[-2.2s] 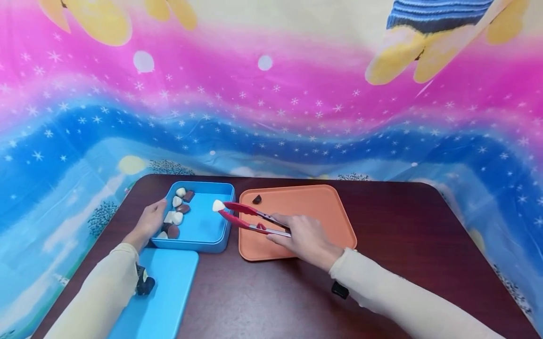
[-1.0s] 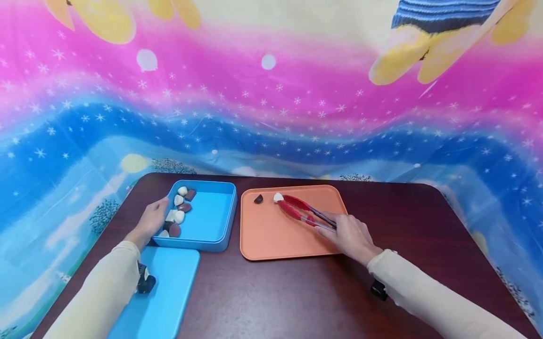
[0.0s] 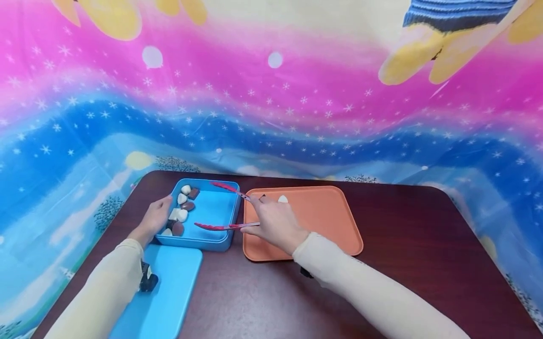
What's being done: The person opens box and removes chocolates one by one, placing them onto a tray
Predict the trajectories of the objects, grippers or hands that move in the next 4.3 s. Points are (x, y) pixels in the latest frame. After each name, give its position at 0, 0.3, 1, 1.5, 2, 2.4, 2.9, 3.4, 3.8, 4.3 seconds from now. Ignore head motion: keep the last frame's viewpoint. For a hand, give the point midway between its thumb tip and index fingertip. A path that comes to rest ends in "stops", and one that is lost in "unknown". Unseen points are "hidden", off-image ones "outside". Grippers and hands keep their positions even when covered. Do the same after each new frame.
red-tipped metal tongs: (238, 210) (223, 217) (210, 227) (208, 224) (214, 220) (227, 220) (266, 228) (291, 231) (310, 229) (327, 225)
brown oval chocolate: (178, 229) (178, 229) (178, 229) (180, 223) (184, 212) (194, 207) (230, 210) (256, 211) (275, 207) (295, 203)
right hand: (247, 216) (231, 221) (220, 231) (220, 230) (227, 226) (241, 229) (279, 234) (304, 239) (325, 237) (342, 233)

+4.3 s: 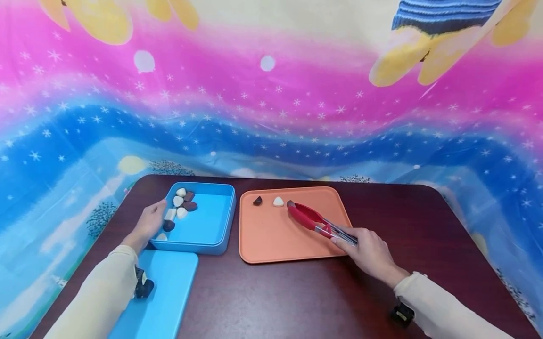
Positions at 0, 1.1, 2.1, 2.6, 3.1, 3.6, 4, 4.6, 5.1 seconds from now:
red-tipped metal tongs: (322, 225) (319, 215) (237, 210) (207, 223) (198, 231) (197, 232) (195, 230) (196, 230) (209, 227)
white triangular chocolate: (162, 236) (162, 236) (162, 236) (162, 236) (162, 236) (162, 236) (162, 232) (168, 229) (176, 218)
right hand: (337, 233) (329, 225) (248, 217) (219, 223) (209, 232) (208, 233) (205, 232) (209, 234) (222, 231)

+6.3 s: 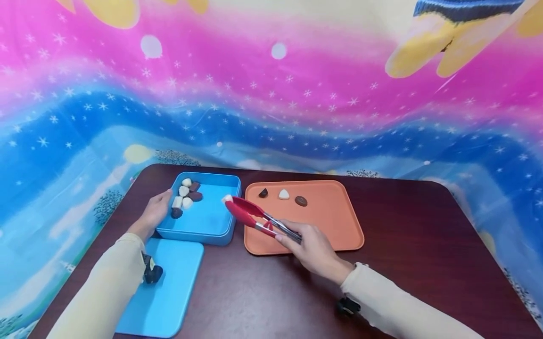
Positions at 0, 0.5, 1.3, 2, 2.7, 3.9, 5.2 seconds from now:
red-tipped metal tongs: (265, 221) (287, 224) (320, 223) (339, 215) (340, 217) (327, 211) (259, 209)
white triangular chocolate: (227, 199) (250, 201) (285, 197) (309, 190) (313, 195) stops
right hand: (279, 230) (301, 234) (335, 232) (353, 221) (354, 225) (336, 223) (270, 217)

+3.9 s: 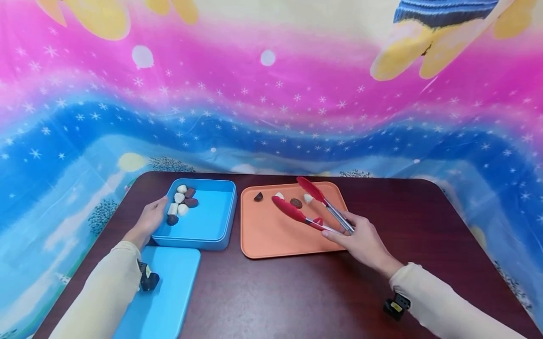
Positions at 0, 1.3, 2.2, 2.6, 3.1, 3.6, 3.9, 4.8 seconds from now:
red-tipped metal tongs: (321, 212) (254, 212) (223, 208) (217, 207) (216, 205) (215, 205) (215, 205) (219, 208)
right hand: (330, 223) (265, 219) (234, 215) stops

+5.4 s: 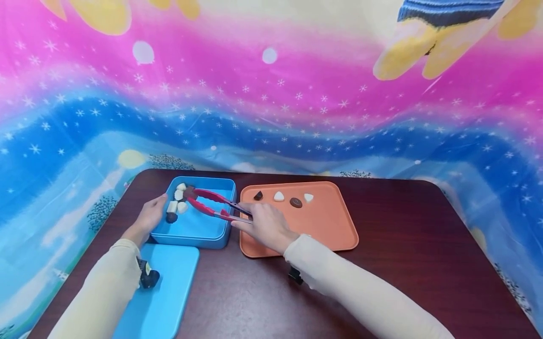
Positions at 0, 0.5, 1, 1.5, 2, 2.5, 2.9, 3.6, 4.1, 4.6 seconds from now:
red-tipped metal tongs: (224, 207) (233, 207) (250, 214) (274, 221) (289, 225) (295, 226) (297, 227) (288, 218) (265, 216) (244, 216)
brown oval chocolate: (189, 194) (192, 193) (210, 199) (236, 203) (252, 206) (262, 210) stops
right hand: (236, 216) (247, 216) (265, 223) (290, 230) (302, 232) (309, 233) (310, 233) (298, 223) (276, 223) (255, 225)

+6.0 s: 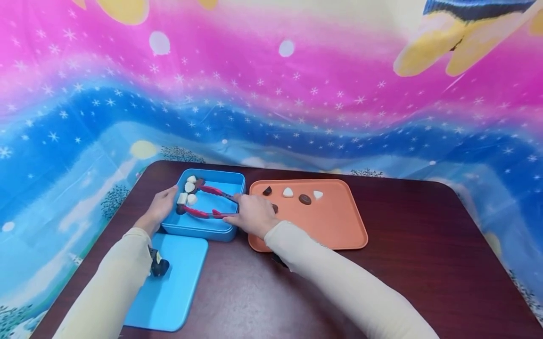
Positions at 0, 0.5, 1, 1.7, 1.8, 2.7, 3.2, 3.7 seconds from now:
red-tipped metal tongs: (219, 204) (216, 204) (215, 205) (222, 208) (225, 209) (266, 217) (289, 222) (312, 226)
white round chocolate: (192, 199) (192, 199) (191, 198) (190, 198) (192, 197) (231, 200) (252, 204) (274, 206)
right hand: (229, 210) (227, 210) (226, 211) (234, 215) (238, 216) (281, 225) (303, 230) (327, 234)

